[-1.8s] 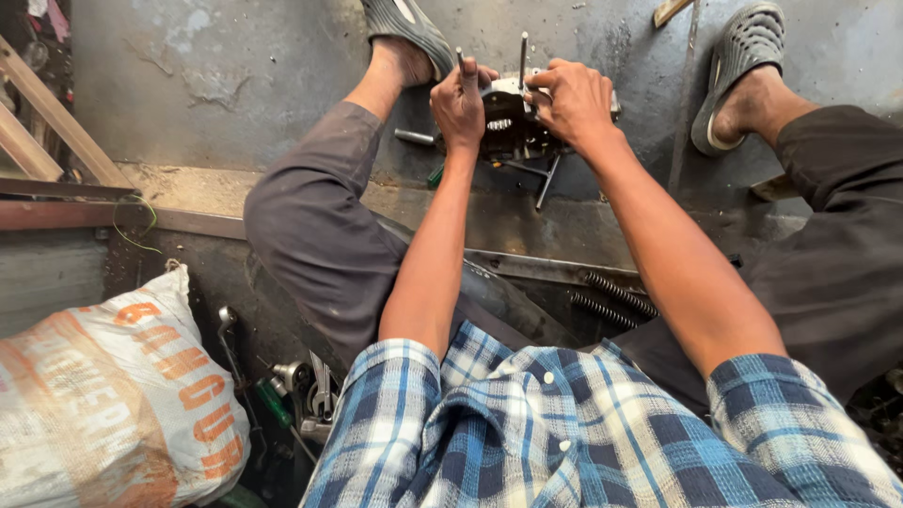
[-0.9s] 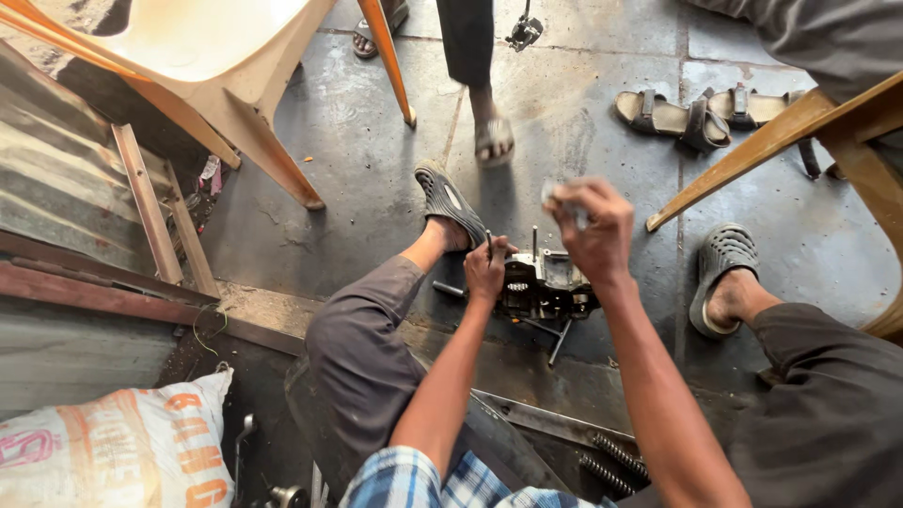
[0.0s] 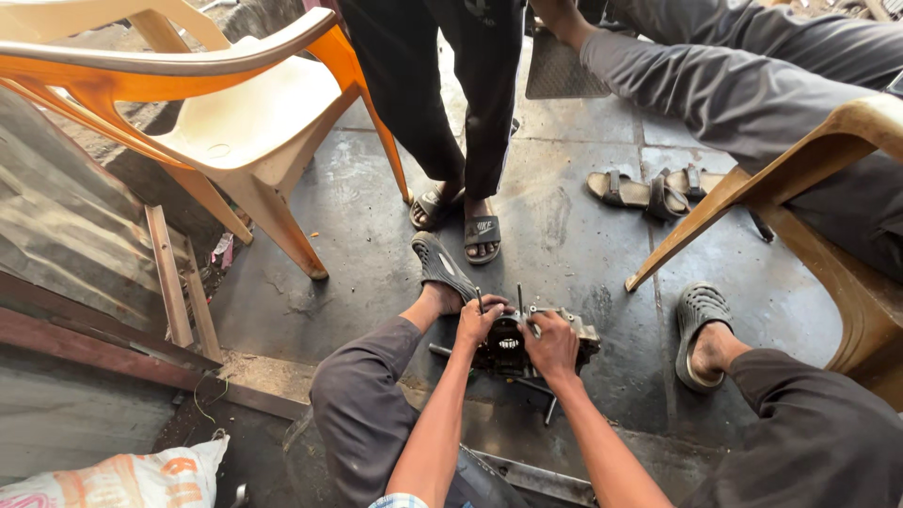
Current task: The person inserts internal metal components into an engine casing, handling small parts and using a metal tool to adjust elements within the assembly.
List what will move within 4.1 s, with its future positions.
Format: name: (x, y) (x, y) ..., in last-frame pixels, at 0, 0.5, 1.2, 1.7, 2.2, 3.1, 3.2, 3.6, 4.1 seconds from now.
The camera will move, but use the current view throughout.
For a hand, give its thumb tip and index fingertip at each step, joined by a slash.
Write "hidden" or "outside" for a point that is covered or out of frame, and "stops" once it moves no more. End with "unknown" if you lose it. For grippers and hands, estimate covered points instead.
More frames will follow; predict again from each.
right hand: (521, 328)/(529, 323) (531, 328)/(530, 319) (530, 333)/(534, 327) (539, 322)/(539, 315) (540, 333)/(539, 330) (517, 335)/(520, 334) (513, 336)/(514, 334) (519, 338)/(513, 334) (521, 341)/(516, 338)

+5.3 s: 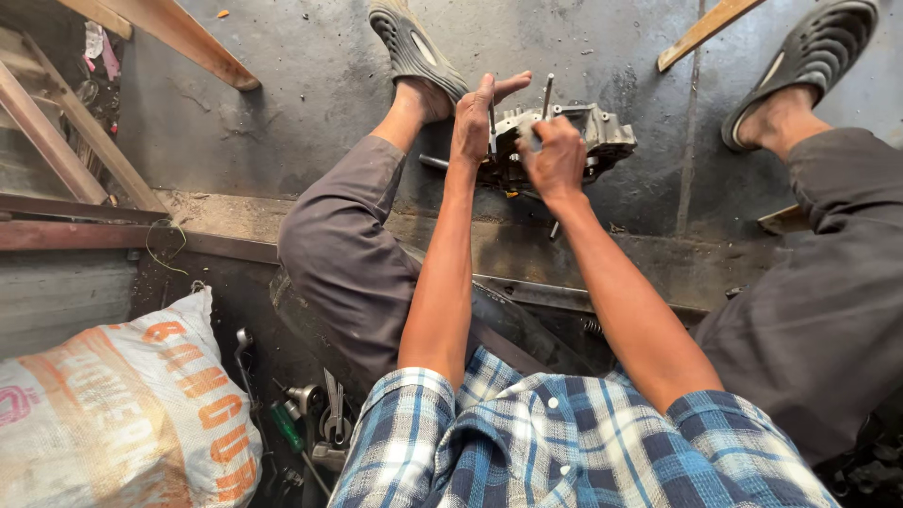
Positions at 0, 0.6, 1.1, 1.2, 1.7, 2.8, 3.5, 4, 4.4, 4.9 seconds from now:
metal engine casing with studs: (553, 147) (553, 147) (548, 146) (546, 148) (542, 153) (532, 155) (530, 163) (529, 152) stops
flat metal scraper blade: (526, 131) (523, 132) (510, 138) (512, 138) (495, 156) outside outside outside outside outside
left hand: (483, 75)/(523, 81) (482, 76)/(521, 82) (476, 74)/(520, 83) (474, 81)/(514, 87) (472, 90)/(501, 90) (480, 150)/(484, 121) (484, 149)/(488, 128) (477, 141)/(483, 114) (476, 143)/(475, 119) (476, 145)/(473, 116)
right hand: (515, 139)/(534, 132) (513, 137)/(527, 128) (498, 147)/(516, 138) (498, 146)/(518, 138) (491, 165)/(500, 150) outside outside (522, 8)/outside (549, 2)/outside outside

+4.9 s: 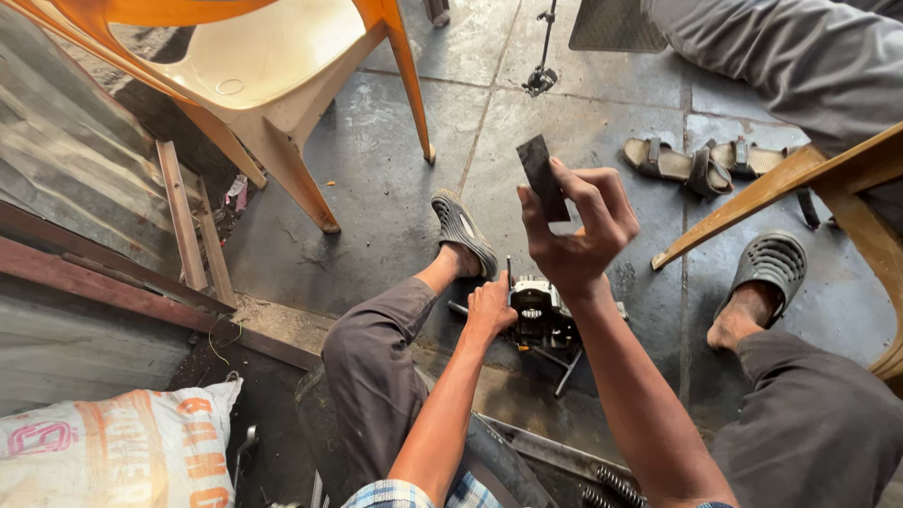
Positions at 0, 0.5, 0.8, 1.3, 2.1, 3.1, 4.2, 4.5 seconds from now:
flat metal scraper blade: (543, 179) (542, 195) (556, 214) (556, 207) (548, 262) (578, 293) (535, 299) (548, 303)
left hand: (506, 305)/(506, 282) (507, 306)/(511, 285) (507, 305)/(513, 286) (506, 303)/(514, 287) (507, 307)/(512, 287) (545, 269)/(558, 265) (532, 275)/(548, 271) (527, 274)/(544, 269)
right hand: (527, 193)/(553, 169) (522, 205)/(551, 178) (537, 228)/(575, 203) (538, 212)/(562, 190) (544, 266)/(551, 260) (574, 291)/(584, 281) (529, 302)/(535, 293) (546, 295)/(554, 284)

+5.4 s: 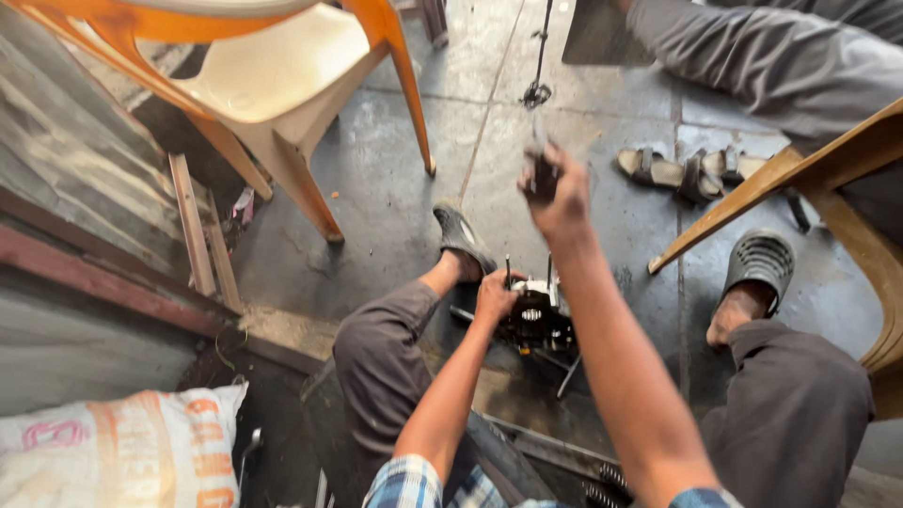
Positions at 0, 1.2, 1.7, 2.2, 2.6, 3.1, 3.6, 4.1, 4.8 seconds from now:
flat metal scraper blade: (540, 158) (533, 220) (553, 229) (541, 246) (547, 248) (545, 189) (628, 113) (625, 88) (636, 97)
left hand: (522, 288)/(524, 275) (521, 278)/(515, 277) (522, 277)/(516, 277) (518, 284)/(516, 279) (521, 290)/(517, 282) (525, 297)/(521, 287) (538, 282)/(531, 280) (522, 251)/(546, 279) (526, 249)/(547, 269)
right hand: (552, 150)/(542, 135) (541, 220)/(541, 211) (558, 238)/(555, 226) (545, 257)/(541, 242) (551, 262)/(547, 247) (558, 197)/(579, 132) (668, 160)/(739, 18) (636, 117)/(703, 14) (653, 116)/(645, 79)

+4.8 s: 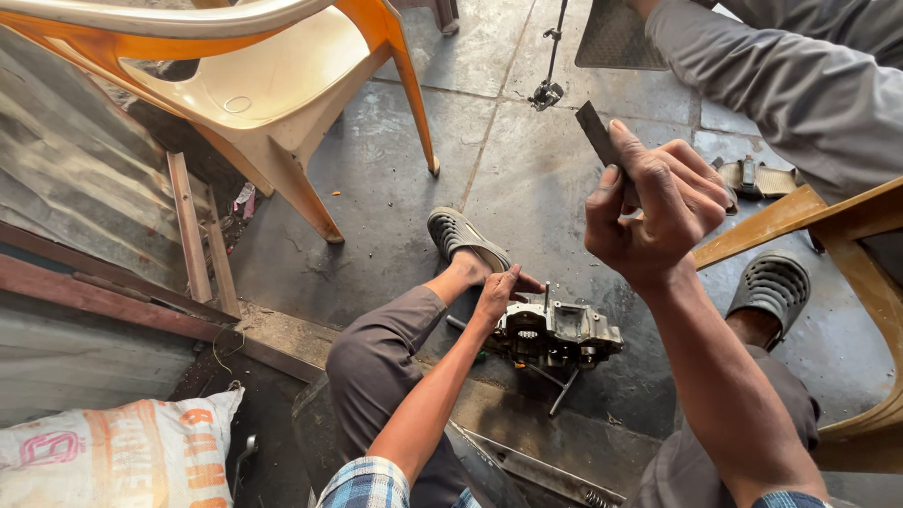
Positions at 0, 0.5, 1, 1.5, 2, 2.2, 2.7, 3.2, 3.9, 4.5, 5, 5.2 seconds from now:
flat metal scraper blade: (604, 147) (537, 208) (534, 288) (523, 323) (518, 326) (520, 326) (530, 317) (517, 326) (524, 328) (524, 324) (538, 317) (536, 323)
left hand: (516, 265)/(538, 285) (510, 262)/(529, 277) (497, 261)/(528, 271) (507, 269)/(528, 269) (509, 270)/(532, 271) (510, 269)/(532, 271) (510, 266)/(533, 269) (512, 267)/(534, 271) stops
right hand: (622, 166)/(612, 129) (553, 225)/(547, 198) (535, 290)/(541, 267) (521, 320)/(529, 310) (511, 325)/(523, 316) (511, 328)/(529, 312) (523, 321)/(538, 305) (509, 331)/(521, 312) (517, 324)/(531, 312) (519, 330)/(530, 310) (528, 323)/(545, 308) (526, 321)/(541, 307)

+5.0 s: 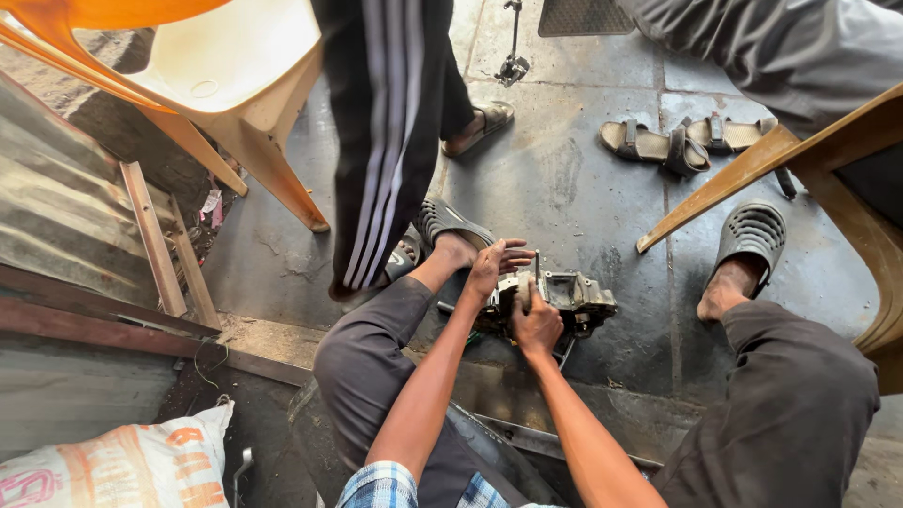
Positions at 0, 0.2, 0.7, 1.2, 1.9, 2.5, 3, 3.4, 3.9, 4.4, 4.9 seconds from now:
metal engine casing with studs: (545, 306) (542, 304) (544, 297) (549, 298) (548, 300) (547, 295) (548, 304) (552, 305) (560, 320) (560, 320) (557, 330)
flat metal scraper blade: (525, 289) (524, 296) (553, 298) (566, 299) (554, 286) (557, 293) (555, 289) (557, 287) (560, 243) (548, 243) (550, 246)
left hand: (500, 240)/(524, 243) (501, 238)/(524, 247) (527, 246)/(543, 245) (538, 253)/(556, 250) (541, 247)/(554, 245) (538, 250)/(554, 247) (536, 255)/(551, 253) (536, 251)/(549, 249) (545, 242)/(542, 238) (532, 235)/(530, 232) (532, 234)/(535, 236)
right hand: (517, 296)/(531, 280) (514, 294)/(528, 279) (572, 303)/(565, 295) (568, 306)/(573, 297) (552, 291)/(557, 280) (556, 299)/(559, 287) (553, 295)/(557, 284) (554, 291)/(557, 282) (564, 249)/(570, 240) (632, 270)/(645, 246) (599, 331)/(612, 313)

